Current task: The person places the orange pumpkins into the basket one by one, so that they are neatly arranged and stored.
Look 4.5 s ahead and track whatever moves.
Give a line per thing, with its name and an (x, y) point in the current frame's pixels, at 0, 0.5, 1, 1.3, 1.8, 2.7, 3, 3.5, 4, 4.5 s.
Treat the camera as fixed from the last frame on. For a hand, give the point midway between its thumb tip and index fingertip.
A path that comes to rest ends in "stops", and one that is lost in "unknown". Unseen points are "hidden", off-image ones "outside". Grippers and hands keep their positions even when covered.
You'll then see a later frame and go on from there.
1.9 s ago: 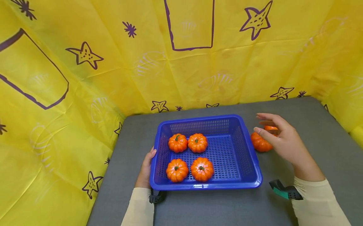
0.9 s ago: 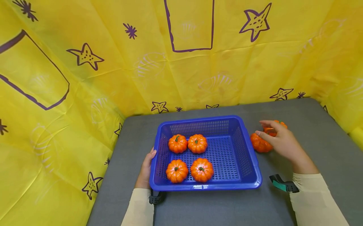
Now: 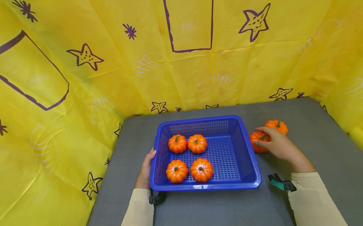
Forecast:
small orange pumpkin: (260, 141) (258, 141) (258, 140) (258, 138) (260, 134) (261, 127) (258, 126) (245, 130) (231, 137) (225, 139)
right hand: (254, 136) (254, 139) (253, 138) (253, 136) (255, 132) (259, 124) (256, 124) (243, 130) (228, 138) (220, 141)

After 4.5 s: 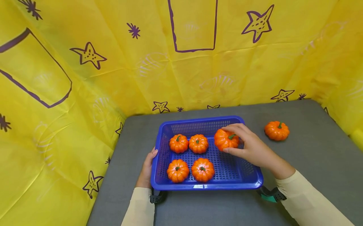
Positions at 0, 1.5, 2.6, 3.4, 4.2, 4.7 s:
small orange pumpkin: (227, 139) (218, 133) (220, 140) stops
right hand: (222, 141) (212, 135) (214, 138) (219, 126) (227, 120) (239, 121)

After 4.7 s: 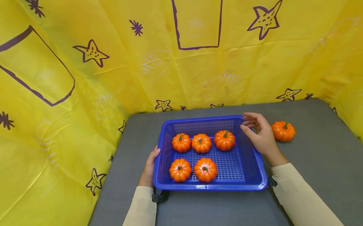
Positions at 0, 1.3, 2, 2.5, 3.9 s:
small orange pumpkin: (283, 131) (283, 131) (283, 131) (282, 129) (272, 122)
right hand: (243, 121) (284, 111) (286, 121) (280, 127) (270, 122)

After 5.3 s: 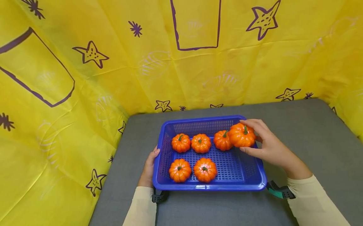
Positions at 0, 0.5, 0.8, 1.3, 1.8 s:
small orange pumpkin: (242, 136) (225, 154) (224, 165) (225, 170) (225, 170)
right hand: (240, 137) (228, 152) (225, 157) (219, 167) (227, 154)

